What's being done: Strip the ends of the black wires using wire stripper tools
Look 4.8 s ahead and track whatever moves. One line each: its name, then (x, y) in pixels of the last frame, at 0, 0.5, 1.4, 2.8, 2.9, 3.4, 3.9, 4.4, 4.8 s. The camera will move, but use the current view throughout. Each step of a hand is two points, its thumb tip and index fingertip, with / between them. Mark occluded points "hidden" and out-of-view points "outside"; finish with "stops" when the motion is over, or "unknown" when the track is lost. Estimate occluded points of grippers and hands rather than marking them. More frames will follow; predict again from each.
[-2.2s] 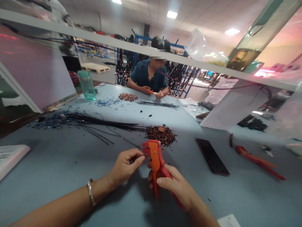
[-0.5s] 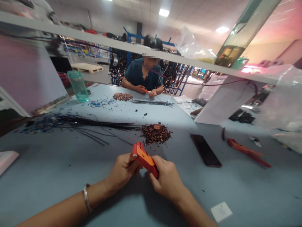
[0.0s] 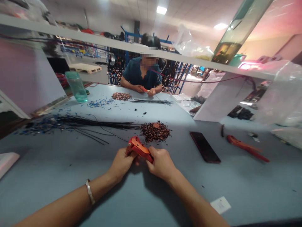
orange and red wire stripper: (143, 151) (153, 144) (151, 154) (148, 158) (148, 158) (148, 158) (150, 159) (150, 158) (154, 157)
thin black wire: (117, 137) (117, 137) (117, 137) (125, 133) (127, 133) (115, 152) (97, 152) (97, 148) (80, 168)
left hand: (144, 150)/(144, 158) (142, 148)/(142, 150) (135, 143)/(137, 145) (107, 121)/(111, 124) (114, 125)/(117, 127) (110, 150)/(112, 154) (140, 152)/(144, 149) (145, 144)/(148, 147) (141, 141)/(142, 144)
right hand: (151, 160)/(150, 159) (154, 156)/(154, 150) (159, 164)/(157, 153) (155, 166)/(153, 156) (155, 166)/(153, 156) (154, 166)/(153, 155) (155, 166)/(154, 156) (156, 165)/(155, 155) (161, 164)/(157, 154)

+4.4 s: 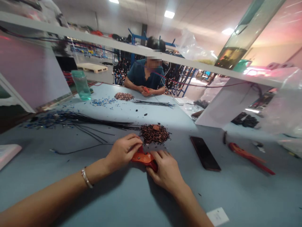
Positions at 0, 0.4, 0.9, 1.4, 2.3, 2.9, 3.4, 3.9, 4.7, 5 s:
thin black wire: (94, 146) (77, 166) (90, 162) (93, 161) (96, 159) (96, 159) (95, 159) (110, 152) (95, 158) (94, 159)
left hand: (143, 146)/(145, 149) (139, 142)/(140, 145) (143, 151)/(147, 155) (143, 151)/(146, 157) (144, 153)/(146, 159) stops
right hand: (152, 167)/(152, 157) (158, 167)/(155, 156) (154, 154)/(150, 148) (149, 149)/(146, 152) (147, 153)/(148, 157) (151, 153)/(151, 157) (156, 149)/(155, 153) (147, 152)/(147, 156) (149, 150)/(147, 153) (148, 151)/(150, 159)

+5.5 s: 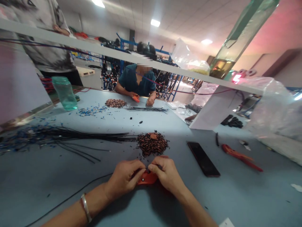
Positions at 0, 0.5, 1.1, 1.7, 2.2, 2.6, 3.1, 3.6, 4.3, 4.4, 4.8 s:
orange and red wire stripper: (150, 178) (150, 178) (150, 178) (150, 178) (150, 178) (150, 178) (150, 178) (151, 179) (176, 165) (186, 167) (188, 167)
thin black wire: (86, 185) (78, 192) (80, 191) (81, 190) (80, 189) (79, 188) (79, 188) (81, 186) (78, 188) (79, 188) (74, 191)
left hand: (145, 170)/(146, 176) (146, 168)/(147, 174) (146, 173)/(147, 178) (146, 172)/(149, 175) (142, 165)/(144, 168) (141, 162)/(144, 164) (141, 162)/(143, 164) (140, 160)/(142, 164) (136, 155)/(137, 159) stops
right hand: (151, 166)/(154, 175) (151, 165)/(150, 170) (152, 166)/(157, 175) (153, 165)/(157, 175) (161, 156)/(158, 158) (158, 134)/(156, 114) (158, 158)/(152, 151) (158, 191)/(153, 171) (181, 178)/(176, 163) (187, 176)/(179, 165) (191, 179)/(185, 161)

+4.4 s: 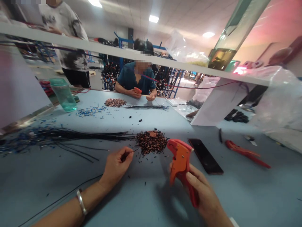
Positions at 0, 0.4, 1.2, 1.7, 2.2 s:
orange and red wire stripper: (182, 166) (185, 165) (190, 164) (185, 169) (186, 166)
thin black wire: (75, 188) (71, 191) (73, 192) (68, 195) (62, 210)
left hand: (134, 154)/(135, 158) (134, 155)/(135, 159) (140, 161)/(141, 164) (140, 153)/(142, 141) (141, 170)/(142, 175)
right hand: (186, 175)/(178, 163) (189, 177)/(184, 159) (183, 175)/(184, 155) (180, 182)/(178, 158) (181, 174)/(178, 154)

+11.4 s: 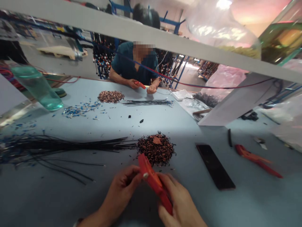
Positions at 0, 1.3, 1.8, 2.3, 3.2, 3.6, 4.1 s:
orange and red wire stripper: (154, 182) (145, 186) (145, 185) (145, 183) (152, 188) (142, 200) hidden
left hand: (148, 176)/(150, 177) (151, 184)/(153, 178) (150, 184)/(153, 181) (150, 184)/(150, 186) (140, 169)/(143, 171) (138, 168)/(138, 173) (137, 168)/(137, 172)
right hand: (165, 207)/(154, 179) (161, 198)/(156, 173) (162, 191)/(155, 179) (163, 190)/(155, 182) (163, 190)/(159, 173) (156, 195)/(151, 180) unknown

